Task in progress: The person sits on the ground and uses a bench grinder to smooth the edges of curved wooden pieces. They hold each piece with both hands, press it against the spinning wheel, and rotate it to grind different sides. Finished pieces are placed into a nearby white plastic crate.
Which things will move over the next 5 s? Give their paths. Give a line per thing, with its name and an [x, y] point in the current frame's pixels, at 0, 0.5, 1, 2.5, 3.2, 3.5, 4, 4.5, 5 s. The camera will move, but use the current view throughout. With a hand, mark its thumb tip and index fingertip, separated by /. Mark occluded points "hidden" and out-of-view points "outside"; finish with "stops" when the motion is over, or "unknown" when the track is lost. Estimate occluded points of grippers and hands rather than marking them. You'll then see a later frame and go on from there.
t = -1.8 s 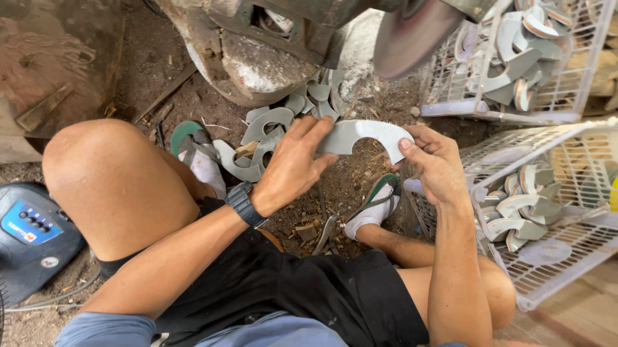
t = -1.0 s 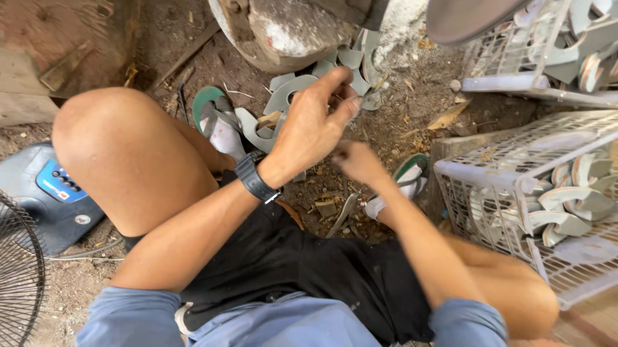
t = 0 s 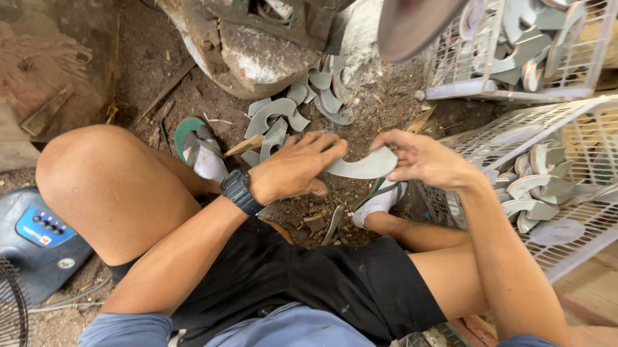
curved grey wooden piece: [365, 169] [387, 126] [385, 82] [367, 102] [363, 110] [360, 114] [371, 82] [368, 90] [346, 142]
left hand: [324, 193]/[349, 143] [359, 165]/[349, 137] [379, 118]/[362, 91] [367, 145]/[355, 124] [365, 153]/[354, 118] [362, 155]/[351, 126] [379, 105]/[366, 91] [373, 123]/[360, 102] [346, 186]/[339, 151]
right hand: [390, 180]/[371, 150] [413, 103]/[407, 76] [408, 66]/[411, 27] [386, 94]/[390, 58] [390, 108]/[400, 66] [387, 110]/[394, 72] [408, 59]/[411, 32] [396, 76]/[405, 41] [374, 146]/[388, 103]

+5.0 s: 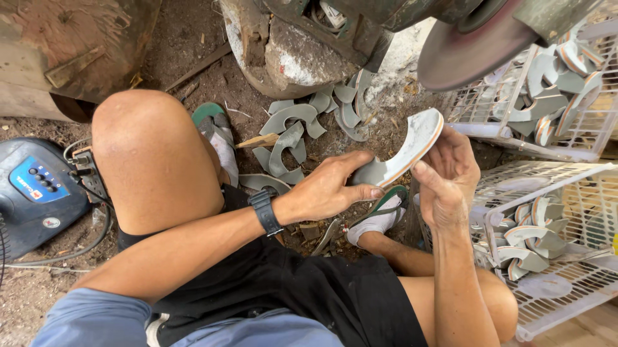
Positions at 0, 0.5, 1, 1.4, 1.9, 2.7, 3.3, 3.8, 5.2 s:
curved grey wooden piece: [408, 154] [420, 121] [412, 153] [418, 161] [448, 106] [446, 107] [406, 113] [436, 103] [395, 113]
left hand: [380, 197]/[377, 161] [403, 155]/[395, 121] [382, 193]/[384, 154] [385, 173]/[382, 140] [416, 167]/[409, 135] [446, 139]/[431, 112] [393, 164]/[385, 155] [419, 154]/[408, 129] [383, 164]/[374, 156]
right hand: [418, 164]/[438, 125] [437, 120]/[458, 79] [417, 164]/[445, 123] [430, 162]/[445, 134] [445, 121]/[478, 90] [469, 89]/[506, 47] [404, 126]/[422, 97] [443, 108]/[472, 75] [403, 117]/[422, 88]

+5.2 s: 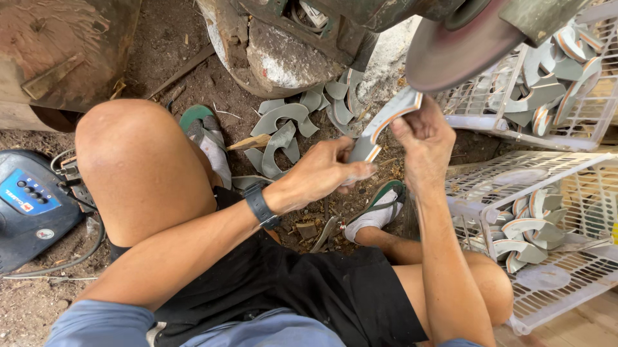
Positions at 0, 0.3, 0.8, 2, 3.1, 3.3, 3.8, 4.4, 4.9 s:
curved grey wooden piece: [384, 116] [401, 111] [377, 123] [390, 131] hidden hidden hidden hidden hidden
curved grey wooden piece: [275, 144] [275, 144] [275, 144] [275, 144] [275, 144] [294, 136] [420, 203] [442, 118] [436, 97]
left hand: [374, 168]/[366, 160] [390, 160]/[381, 153] [363, 177]/[350, 157] [352, 173]/[346, 142] [356, 136]/[348, 122] [355, 141]/[350, 123] [367, 211]/[387, 161] [406, 153]/[388, 131] [424, 122]/[397, 100]
right hand: [393, 120]/[411, 90] [409, 114]/[428, 86] [384, 132]/[405, 101] [409, 149]/[420, 121] [267, 191]/[264, 178] [281, 189]/[280, 174] [423, 180]/[419, 151] [447, 114]/[461, 77] [454, 84]/[464, 50]

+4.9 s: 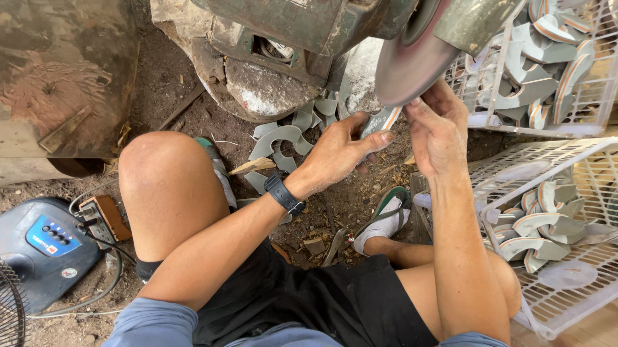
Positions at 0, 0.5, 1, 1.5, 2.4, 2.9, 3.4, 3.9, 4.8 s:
curved grey wooden piece: [386, 118] [384, 113] [388, 113] [363, 158] [365, 163] [374, 125] [374, 153] [379, 148] [368, 178]
left hand: [390, 137]/[368, 117] [393, 127]/[369, 110] [395, 127]/[380, 121] [364, 197]/[350, 169] [364, 202]/[351, 171] [383, 143]/[365, 123] [372, 187]/[359, 151] [374, 183]/[359, 146] [359, 196]/[349, 152]
right hand: [410, 99]/[415, 66] [413, 89]/[415, 67] [414, 90]/[418, 66] [383, 158]/[392, 120] [386, 164]/[398, 126] [403, 103]/[410, 75] [387, 154]/[409, 109] [395, 147]/[413, 105] [389, 164]/[399, 137]

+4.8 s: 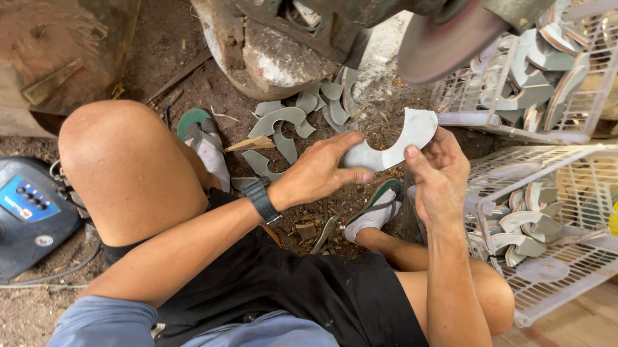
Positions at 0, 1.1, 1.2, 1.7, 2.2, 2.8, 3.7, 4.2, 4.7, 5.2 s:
curved grey wooden piece: [394, 155] [416, 103] [417, 102] [403, 102] [399, 110] [395, 98] [379, 109] [380, 106] [397, 105] [368, 124]
left hand: [373, 178]/[366, 132] [420, 131]/[408, 114] [419, 133]/[408, 119] [399, 150]/[388, 142] [383, 168]/[371, 146] [388, 149]/[379, 142] [374, 156]/[367, 151] [373, 151]/[365, 152] [392, 150]/[379, 141] [350, 180]/[336, 154]
right hand: [408, 148]/[420, 122] [437, 86]/[453, 55] [437, 81]/[455, 52] [410, 106]/[422, 80] [400, 123]/[411, 102] [400, 103]/[419, 71] [386, 112]/[405, 83] [386, 107]/[404, 80] [413, 103]/[432, 79] [378, 138]/[400, 104]

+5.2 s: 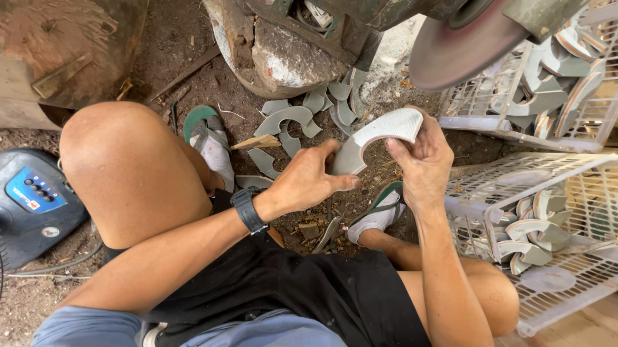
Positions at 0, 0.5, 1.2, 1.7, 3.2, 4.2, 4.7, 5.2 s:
curved grey wooden piece: [377, 127] [397, 129] hidden hidden hidden hidden hidden hidden
curved grey wooden piece: [266, 165] [266, 165] [266, 165] [266, 165] [457, 87] [445, 75] [439, 101] [430, 113]
left hand: [356, 185]/[342, 157] [360, 172]/[355, 139] [344, 127]/[345, 114] [352, 127]/[346, 112] [423, 128]/[396, 94] [441, 104]/[417, 95] [423, 146]/[396, 116] [416, 150]/[393, 127]
right hand: [386, 142]/[410, 108] [420, 148]/[436, 117] [353, 170]/[353, 161] [272, 185]/[273, 170] [460, 87]/[475, 43] [460, 64]/[472, 30] [439, 102]/[454, 64] [439, 111]/[449, 76]

